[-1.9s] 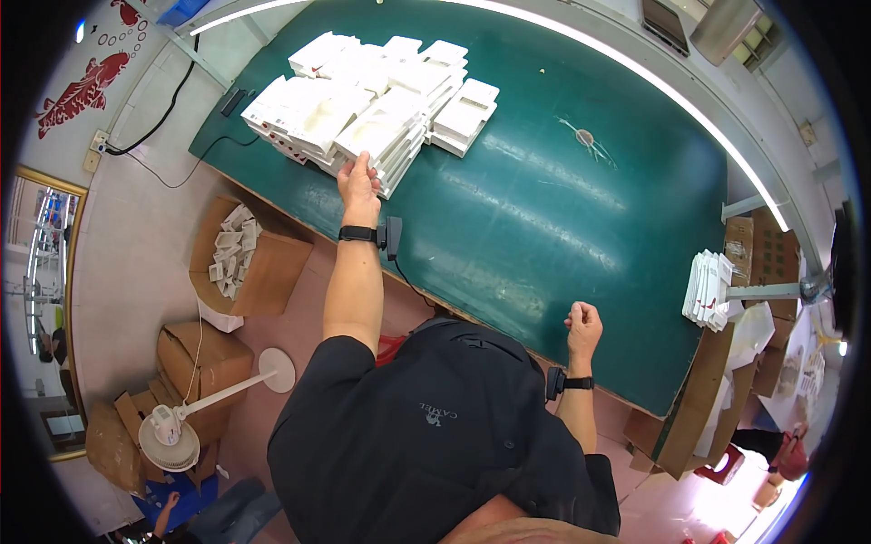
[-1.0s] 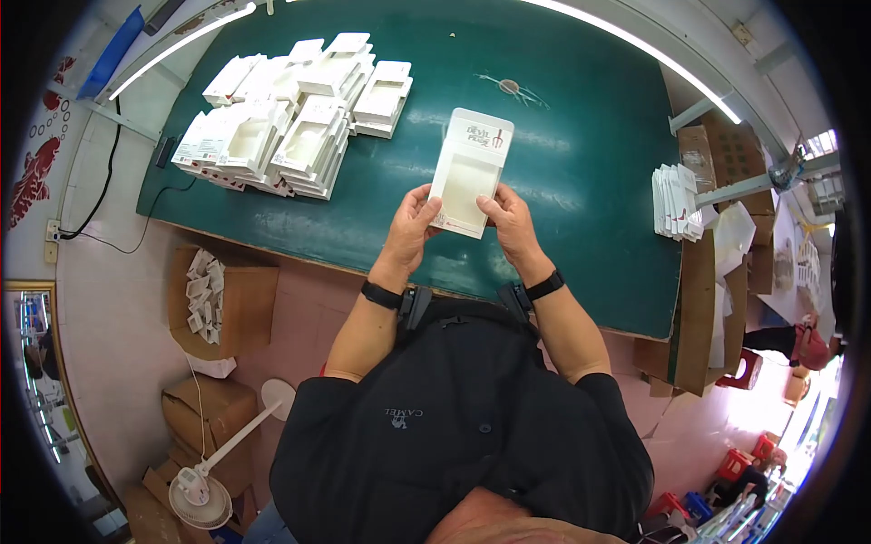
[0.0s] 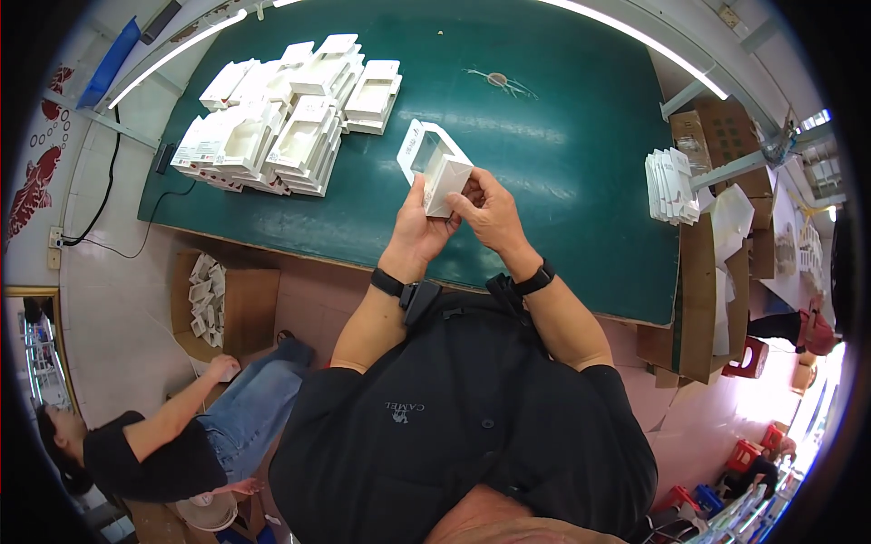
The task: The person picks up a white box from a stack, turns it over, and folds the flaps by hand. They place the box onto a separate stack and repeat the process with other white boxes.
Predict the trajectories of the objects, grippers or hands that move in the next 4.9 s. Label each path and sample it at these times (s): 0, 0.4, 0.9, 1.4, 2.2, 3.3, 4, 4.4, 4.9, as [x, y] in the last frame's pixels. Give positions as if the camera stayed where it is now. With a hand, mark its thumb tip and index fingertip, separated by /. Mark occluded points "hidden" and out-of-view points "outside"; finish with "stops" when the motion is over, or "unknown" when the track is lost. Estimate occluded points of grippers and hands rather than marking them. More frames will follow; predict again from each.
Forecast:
left hand: [419, 178]/[450, 174] [424, 180]/[444, 180] [415, 182]/[435, 173] [420, 180]/[441, 171] [417, 179]/[439, 170] [422, 179]/[437, 173] [414, 180]/[436, 174] [421, 181]/[435, 174] [424, 179]/[427, 184]
right hand: [451, 197]/[457, 173] [467, 198]/[478, 169] [463, 206]/[462, 167] [453, 204]/[463, 164] [457, 201]/[460, 162] [459, 188]/[462, 170] [441, 212]/[450, 186] [451, 213]/[452, 194] [471, 200]/[465, 193]

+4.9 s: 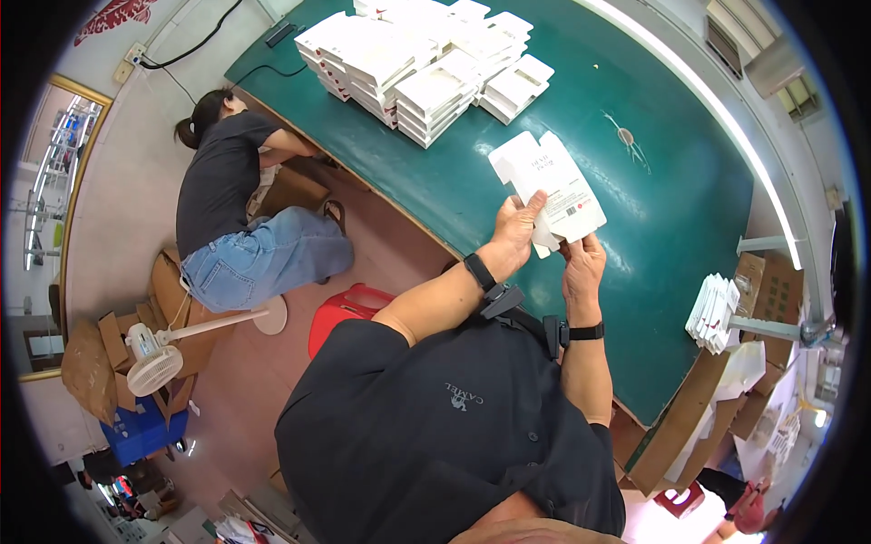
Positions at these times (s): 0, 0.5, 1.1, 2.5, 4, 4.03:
white window box: [550, 190] [556, 198] [553, 196] [543, 185] [686, 295] [691, 296]
left hand: [539, 190]/[535, 195] [542, 194]/[545, 189] [536, 186]/[545, 178] [545, 203]/[550, 192] [514, 226]/[514, 227] [513, 227]/[513, 228]
right hand: [568, 231]/[565, 222] [586, 233]/[581, 228] [583, 235]/[582, 228] [560, 247]/[575, 226] [691, 328]/[692, 328] [696, 330]/[697, 329]

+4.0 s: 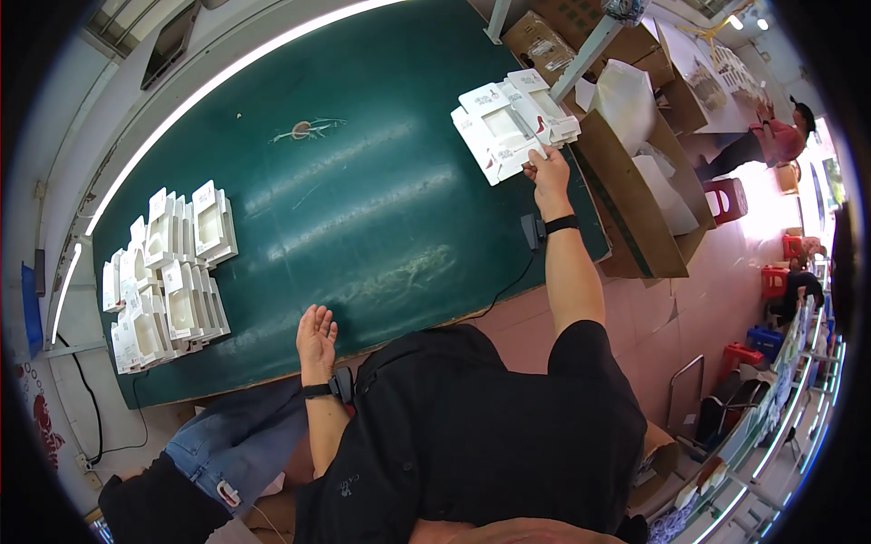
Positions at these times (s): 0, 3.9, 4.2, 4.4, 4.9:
white window box: [497, 132] [461, 155] [456, 158] stops
stack of flattened white boxes: [544, 110] [512, 129] stops
right hand: [530, 152]/[532, 148] [538, 116]/[556, 112] [541, 114]/[553, 110] [547, 115]/[560, 115] [547, 118]/[558, 117]

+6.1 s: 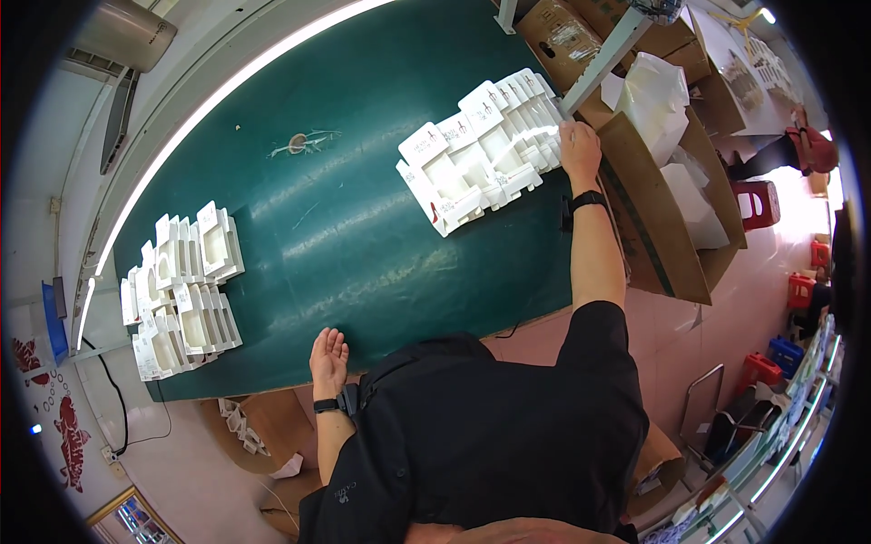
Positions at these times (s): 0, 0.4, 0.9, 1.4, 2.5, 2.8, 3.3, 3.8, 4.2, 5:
white window box: [441, 177] [438, 178] [438, 178] [437, 168] [463, 141] [461, 142] [444, 151] stops
right hand: [561, 127]/[570, 122] [560, 127]/[567, 125] [475, 184]/[479, 157] [457, 216]/[444, 193] [409, 185]/[432, 161] [421, 177]/[439, 157] [414, 210]/[423, 189] [399, 276]/[399, 265] [375, 297]/[379, 287] [367, 304]/[372, 292]

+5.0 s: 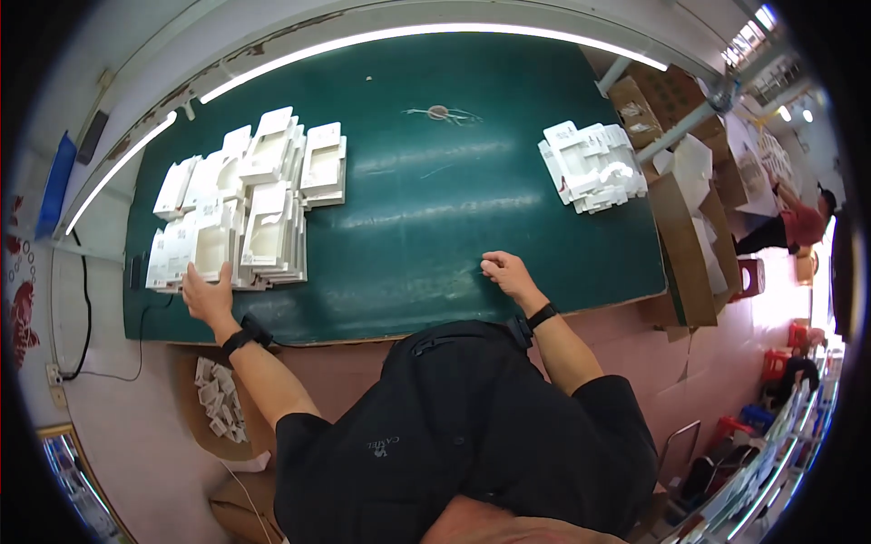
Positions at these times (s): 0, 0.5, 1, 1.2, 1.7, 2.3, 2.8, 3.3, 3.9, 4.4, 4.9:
white window box: [211, 243] [215, 250] [431, 207] [431, 214] [401, 210] [398, 204] [407, 214] [407, 208] [401, 212] [402, 219] [404, 220]
left hand: [226, 264]/[190, 262] [240, 279]/[205, 279] [435, 269]/[389, 232] [422, 252]/[399, 226] [375, 220]/[398, 207] [389, 222]/[408, 214] [385, 219]/[399, 205] [384, 219]/[403, 204] [380, 221]/[398, 204] [384, 227]/[400, 212] [381, 228]/[398, 213]
right hand: [483, 263]/[483, 257] [468, 256]/[466, 249] [437, 232]/[429, 215] [448, 226]/[440, 209] [430, 240]/[425, 216] [435, 235]/[440, 204] [432, 238]/[439, 190] [427, 239]/[428, 196] [432, 233]/[431, 192] [439, 222]/[442, 201] [431, 220]/[432, 202]

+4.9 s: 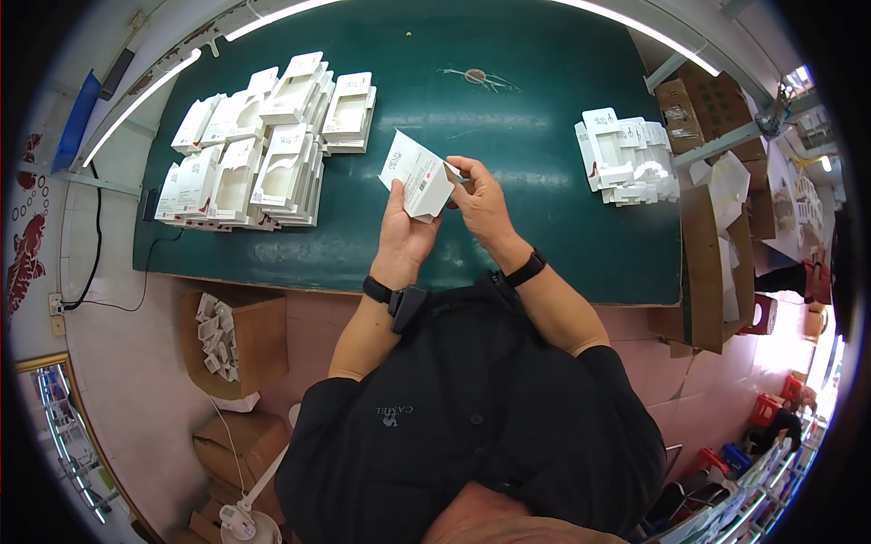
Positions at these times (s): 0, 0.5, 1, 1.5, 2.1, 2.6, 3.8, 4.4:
white window box: [418, 177] [415, 173] [406, 170] [401, 172] [412, 174] [412, 185] [520, 156] [604, 151]
left hand: [393, 182]/[413, 169] [384, 181]/[409, 167] [376, 179]/[405, 163] [377, 180]/[401, 165] [394, 182]/[397, 170] [376, 181]/[375, 167] [425, 210]/[426, 203] [389, 219]/[395, 216]
right hand: [445, 180]/[450, 162] [418, 198]/[431, 165] [411, 212]/[426, 170] [427, 209]/[423, 186] [460, 190]/[452, 181] [460, 194]/[454, 193] [541, 194]/[538, 191] [608, 178]/[614, 179]

